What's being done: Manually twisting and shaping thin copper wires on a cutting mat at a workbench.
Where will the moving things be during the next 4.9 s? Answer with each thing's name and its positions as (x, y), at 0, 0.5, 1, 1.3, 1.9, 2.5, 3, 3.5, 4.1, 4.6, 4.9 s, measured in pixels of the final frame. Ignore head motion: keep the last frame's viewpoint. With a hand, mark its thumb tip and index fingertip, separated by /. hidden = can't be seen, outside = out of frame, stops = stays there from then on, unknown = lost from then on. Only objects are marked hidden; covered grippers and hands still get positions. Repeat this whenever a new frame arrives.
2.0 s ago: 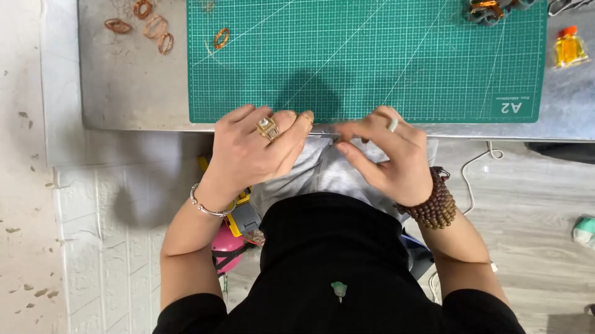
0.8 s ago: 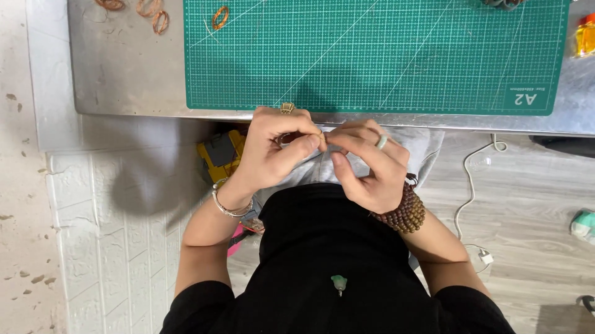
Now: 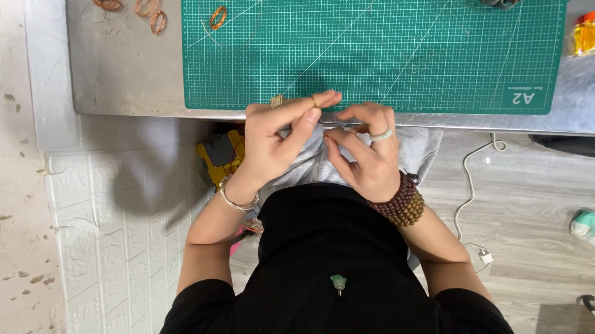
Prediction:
thin copper wire: (316, 105) (327, 131) (316, 114) (325, 105) (320, 144) (283, 101) (273, 65) (273, 62) (323, 87) (327, 152) (293, 85)
left hand: (315, 113)/(332, 97) (320, 132)/(324, 139) (311, 121)/(334, 106) (319, 115)/(333, 102) (321, 146)/(321, 163) (264, 94)/(282, 77) (262, 68)/(271, 41) (259, 60)/(276, 37) (318, 99)/(330, 82) (323, 156)/(335, 164) (292, 96)/(308, 68)
right hand: (331, 133)/(328, 134) (372, 106)/(370, 112) (339, 134)/(338, 134) (347, 142)/(348, 143) (378, 119)/(372, 121) (401, 111)/(397, 120) (368, 169)/(363, 158) (348, 168)/(343, 157) (376, 178)/(394, 196) (445, 59)/(437, 62) (357, 134)/(349, 136)

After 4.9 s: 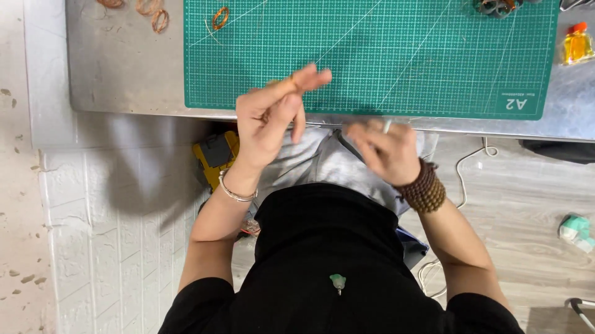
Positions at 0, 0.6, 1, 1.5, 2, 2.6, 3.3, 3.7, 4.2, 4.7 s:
thin copper wire: (296, 84) (335, 122) (281, 96) (317, 95) (331, 126) (336, 133) (280, 115) (338, 73) (357, 148) (340, 61)
left hand: (296, 95)/(313, 67) (335, 129)/(338, 126) (279, 101)/(298, 92) (317, 118)/(328, 89) (333, 138)/(342, 126) (335, 145)/(346, 139) (278, 100)/(300, 124) (332, 90)/(349, 66) (363, 154)/(362, 163) (335, 83)/(355, 50)
right hand: (357, 135)/(349, 136) (406, 116)/(415, 111) (368, 120)/(361, 121) (363, 165)/(358, 162) (415, 129)/(405, 126) (414, 128)/(405, 128) (359, 145)/(351, 144) (363, 172)/(359, 170) (434, 79)/(426, 80) (366, 146)/(359, 145)

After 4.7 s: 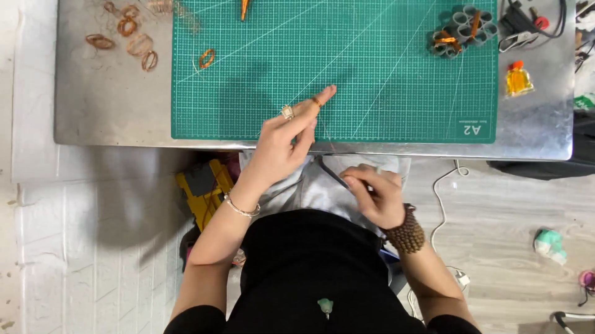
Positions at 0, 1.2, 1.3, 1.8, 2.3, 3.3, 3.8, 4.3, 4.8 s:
thin copper wire: (317, 102) (341, 159) (339, 158) (324, 143) (332, 170) (331, 170) (309, 165) (316, 163) (315, 165)
left hand: (313, 121)/(329, 94) (340, 163)/(344, 164) (336, 160)/(339, 169) (325, 145)/(334, 150) (336, 173)/(326, 184) (340, 174)/(344, 170) (307, 161)/(323, 170) (315, 164)/(326, 181) (314, 162)/(324, 176)
right hand: (345, 174)/(338, 174) (358, 152)/(355, 151) (359, 144)/(352, 144) (327, 163)/(318, 161) (352, 173)/(340, 171) (327, 179)/(335, 184) (359, 171)/(355, 165) (328, 163)/(327, 155) (322, 177)/(325, 174)

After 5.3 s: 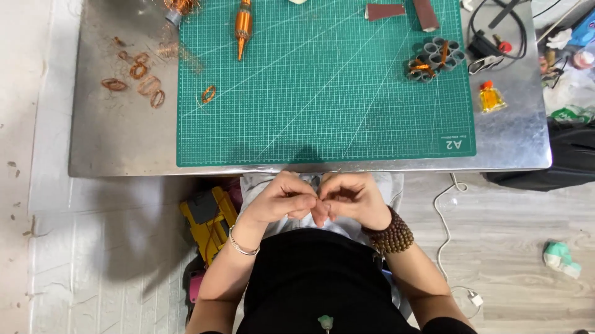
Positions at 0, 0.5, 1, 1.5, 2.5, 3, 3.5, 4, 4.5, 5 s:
thin copper wire: (317, 199) (318, 209) (320, 209) (320, 217) (318, 207) (317, 210) (319, 202) (317, 206) (320, 215) (317, 219)
left hand: (319, 198)/(321, 213) (318, 210)/(324, 222) (319, 211)/(321, 222) (321, 221)/(318, 233) (320, 212)/(322, 222) (322, 214)/(321, 224) (320, 206)/(326, 209) (319, 215)/(329, 215) (320, 225)/(332, 223) (318, 225)/(320, 230)
right hand: (320, 205)/(322, 199) (315, 210)/(315, 208) (321, 208)/(322, 207) (317, 220)/(319, 215) (318, 210)/(316, 201) (315, 211)/(316, 207) (322, 202)/(316, 196) (320, 204)/(314, 202) (321, 213)/(315, 207) (313, 220)/(317, 217)

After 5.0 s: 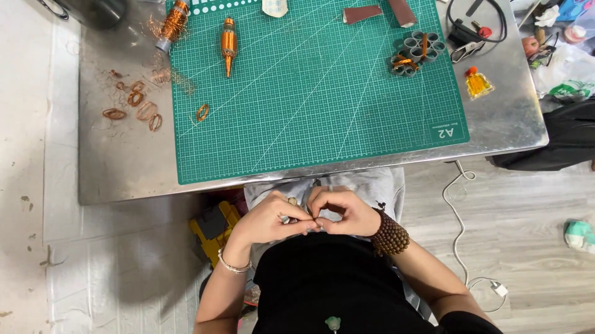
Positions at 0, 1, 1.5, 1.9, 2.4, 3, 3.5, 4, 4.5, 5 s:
thin copper wire: (314, 221) (315, 216) (307, 199) (312, 191) (315, 196) (317, 207) (313, 205) (310, 199) (310, 192) (302, 184)
left hand: (316, 227)/(318, 232) (317, 222)/(318, 227) (306, 202)/(308, 209) (317, 193)/(322, 192) (316, 200)/(321, 197) (318, 212)/(321, 209) (314, 211)/(317, 204) (308, 206)/(311, 199) (308, 196)/(310, 191) (298, 185)/(304, 187)
right hand: (311, 222)/(314, 219) (314, 214)/(316, 213) (312, 209)/(309, 195) (305, 200)/(311, 188) (309, 196)/(310, 195) (312, 214)/(315, 200) (309, 215)/(315, 200) (306, 208)/(314, 195) (302, 208)/(318, 189) (297, 193)/(310, 185)

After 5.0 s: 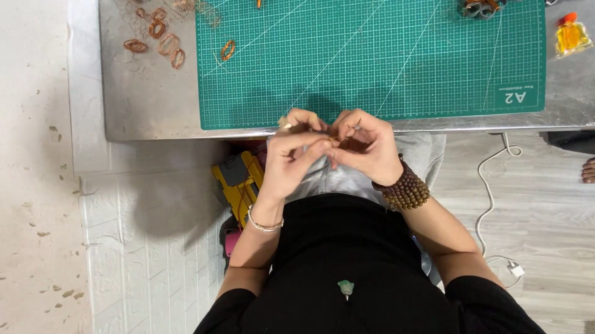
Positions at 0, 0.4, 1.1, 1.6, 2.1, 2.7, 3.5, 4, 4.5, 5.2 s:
thin copper wire: (333, 140) (332, 134) (333, 127) (338, 128) (339, 126) (339, 127) (343, 136) (343, 131) (349, 141) (353, 132)
left hand: (328, 141)/(334, 144) (329, 134)/(336, 134) (329, 128)/(332, 123) (330, 131)/(337, 121) (332, 131)/(335, 121) (331, 127)/(336, 126) (333, 131)/(339, 129) (333, 125)/(339, 123) (339, 133)/(343, 132) (344, 127)/(347, 125)
right hand: (325, 149)/(341, 143) (345, 141)/(344, 136) (340, 130)/(342, 127) (340, 127)/(344, 126) (345, 126)/(346, 122) (343, 123)/(344, 125) (345, 128)/(346, 126) (344, 138)/(345, 128) (353, 144)/(353, 136) (358, 143)/(356, 130)

